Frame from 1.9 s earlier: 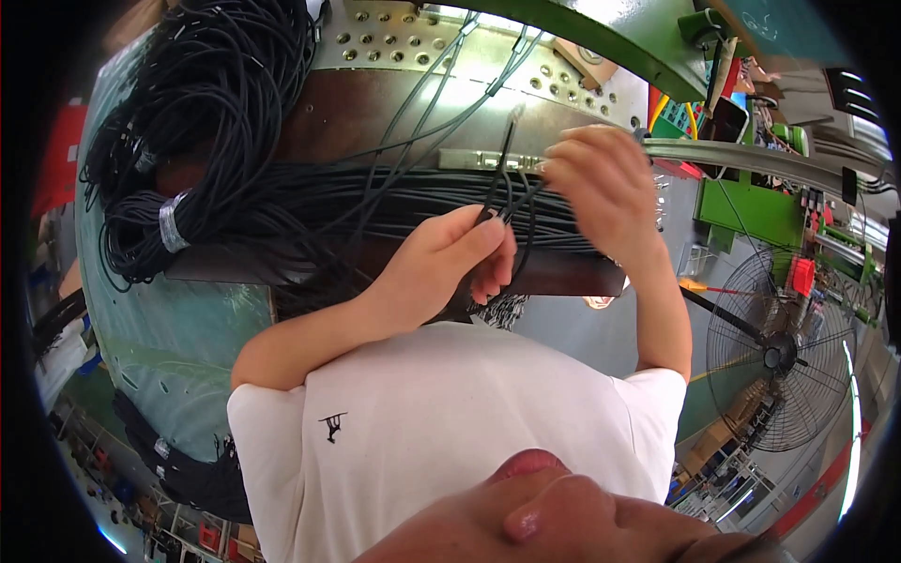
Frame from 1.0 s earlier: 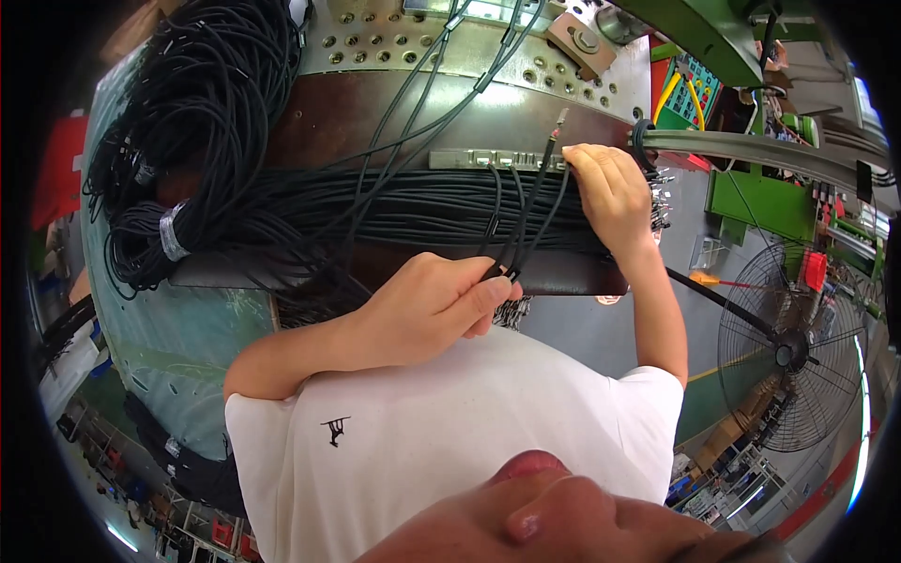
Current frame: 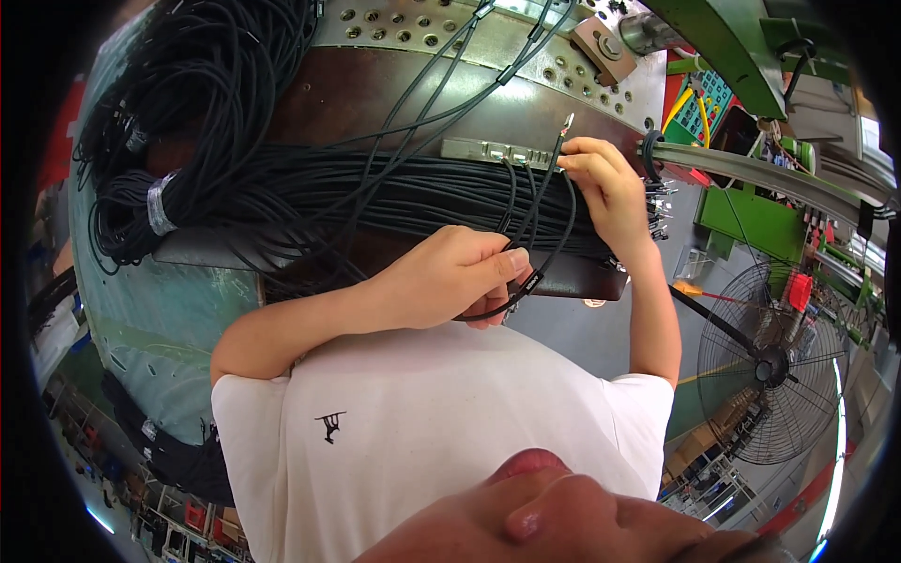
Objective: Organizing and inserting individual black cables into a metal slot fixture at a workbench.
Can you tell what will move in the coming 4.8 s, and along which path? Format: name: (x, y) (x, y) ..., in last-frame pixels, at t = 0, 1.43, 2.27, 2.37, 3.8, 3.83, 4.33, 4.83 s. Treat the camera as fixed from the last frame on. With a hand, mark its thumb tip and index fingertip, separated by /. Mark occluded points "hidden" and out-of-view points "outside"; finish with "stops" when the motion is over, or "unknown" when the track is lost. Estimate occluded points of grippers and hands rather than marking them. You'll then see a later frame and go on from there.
slotted metal fixture bar: (510, 153) (510, 153) (489, 23) outside hidden hidden hidden hidden
slotted metal fixture bar: hidden (537, 0) (506, 90) stops
small bunch of black cables: (529, 236) (546, 253) (512, 124) (507, 77) (496, 89) (496, 88) (500, 86) (465, 94)
small bunch of black cables: (445, 83) (513, 76) hidden hidden hidden hidden hidden hidden
left hand: (525, 258)/(522, 290) (531, 91)/(532, 128) (537, 167)/(540, 205) (532, 29)/(542, 67) outside outside outside (317, 296)/(314, 279)
right hand: (576, 176)/(572, 160) (536, 16)/(551, 17) (551, 56)/(543, 37) (550, 4)/outside (562, 26)/(568, 24) (558, 28)/(566, 22) (564, 16)/(573, 7) (643, 279)/(660, 266)

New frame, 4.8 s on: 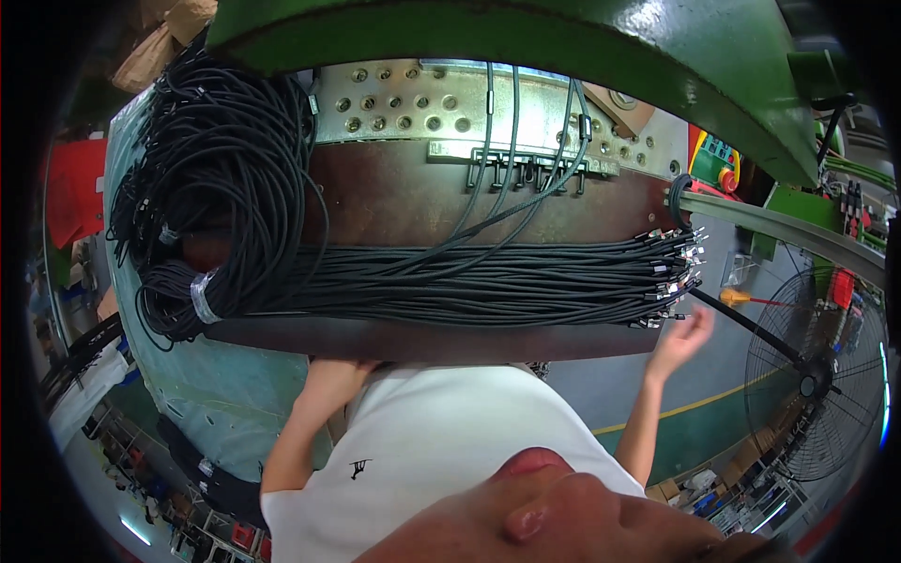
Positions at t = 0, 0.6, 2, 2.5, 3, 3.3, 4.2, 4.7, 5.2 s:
small bunch of black cables: hidden hidden hidden hidden (672, 294) (618, 308) (496, 290) (492, 297) (474, 299)
black plastic molding runner: (525, 173) (525, 173) (717, 272) hidden hidden hidden hidden hidden hidden
left hand: (366, 357)/(362, 341) (367, 320)/(364, 306) (384, 259)/(384, 237) (543, 289)/(528, 272) (667, 309)/(654, 321) (601, 334)/(603, 344) (494, 307)/(520, 314) (490, 321)/(512, 332) (471, 316)/(500, 335)
right hand: (680, 319)/(697, 302) (597, 314)/(603, 305) (701, 251)/(720, 240) (697, 332)/(711, 323) (639, 329)/(638, 302) (696, 275)/(635, 245) (547, 228)/(559, 213) (531, 228)/(533, 225) (540, 237)/(529, 226)

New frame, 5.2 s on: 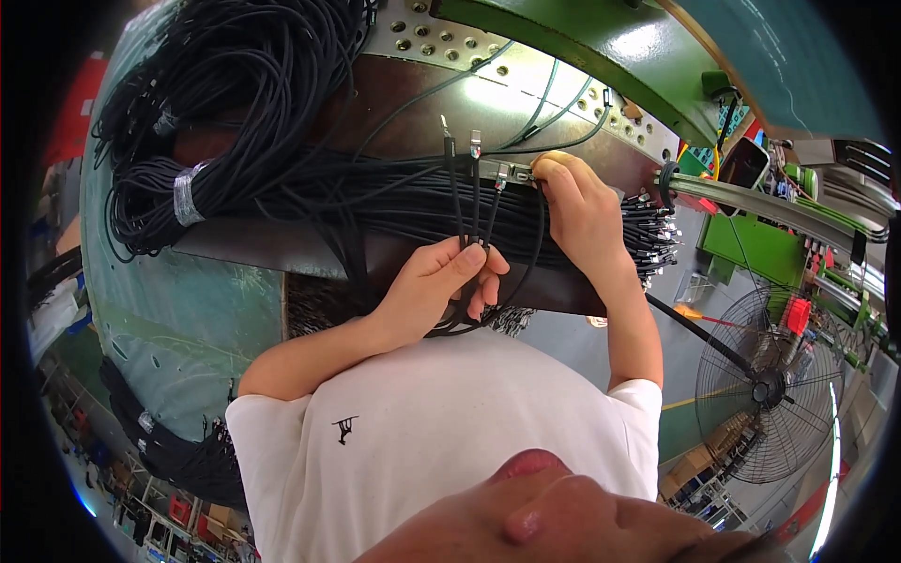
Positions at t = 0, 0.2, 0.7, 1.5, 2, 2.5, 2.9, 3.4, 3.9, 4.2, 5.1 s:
small bunch of black cables: (479, 232) (483, 228) (524, 246) (531, 247) (563, 259) (565, 268) (567, 265) (610, 261) (602, 249) (583, 254) (577, 253)
left hand: (478, 244)/(500, 272) (482, 242)/(503, 269) (513, 252)/(529, 280) (518, 262)/(533, 296) (527, 270)/(528, 307) (519, 302)/(517, 327) (526, 292)/(545, 284) (565, 295)/(554, 293) (572, 300)/(552, 303) (514, 139)/(502, 144) (559, 127)/(536, 173)
right hand: (547, 186)/(543, 170) (544, 187)/(537, 173) (553, 203)/(546, 186) (545, 187)/(557, 183) (584, 221)/(592, 209) (625, 195)/(626, 181) (577, 198)/(581, 194) (600, 214)/(612, 195) (610, 201)/(613, 191) (598, 199)/(599, 192) (579, 73)/(582, 72)

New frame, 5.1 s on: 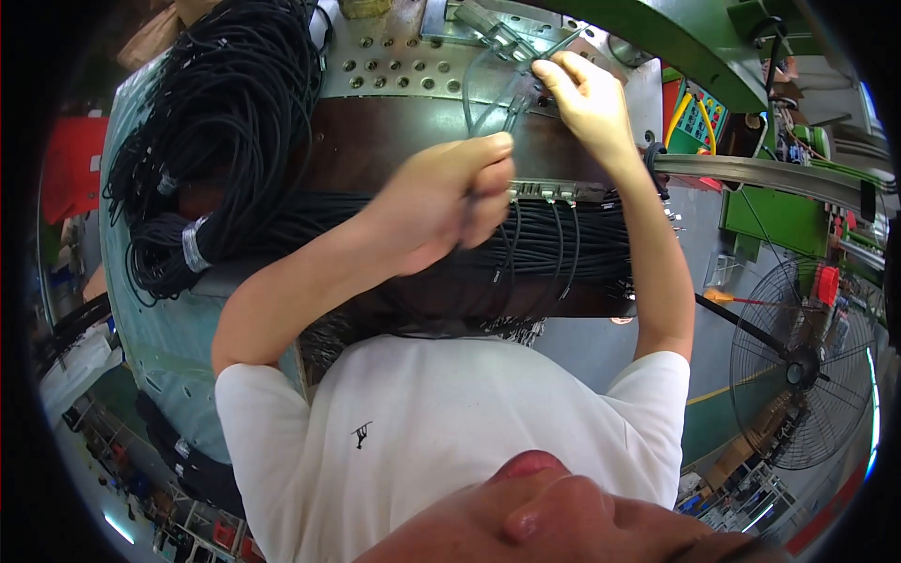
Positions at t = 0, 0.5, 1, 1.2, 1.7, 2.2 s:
slotted metal fixture bar: (498, 32) (547, 102) stops
slotted metal fixture bar: (549, 190) (508, 191) hidden hidden hidden hidden
small bunch of black cables: (535, 263) (535, 263) (506, 100) (507, 97) (518, 102) (521, 112)
left hand: (499, 136)/(479, 189) (366, 189)/(397, 213) (519, 10)/(529, 32) (530, 14)/(529, 27) (473, 17)/(472, 8) (470, 20)/(466, 13)
right hand: (537, 71)/(545, 69) (545, 194)/(538, 174) (527, 24)/(530, 12) (554, 29)/(551, 15) (545, 43)/(548, 32) (559, 35)/(563, 25)

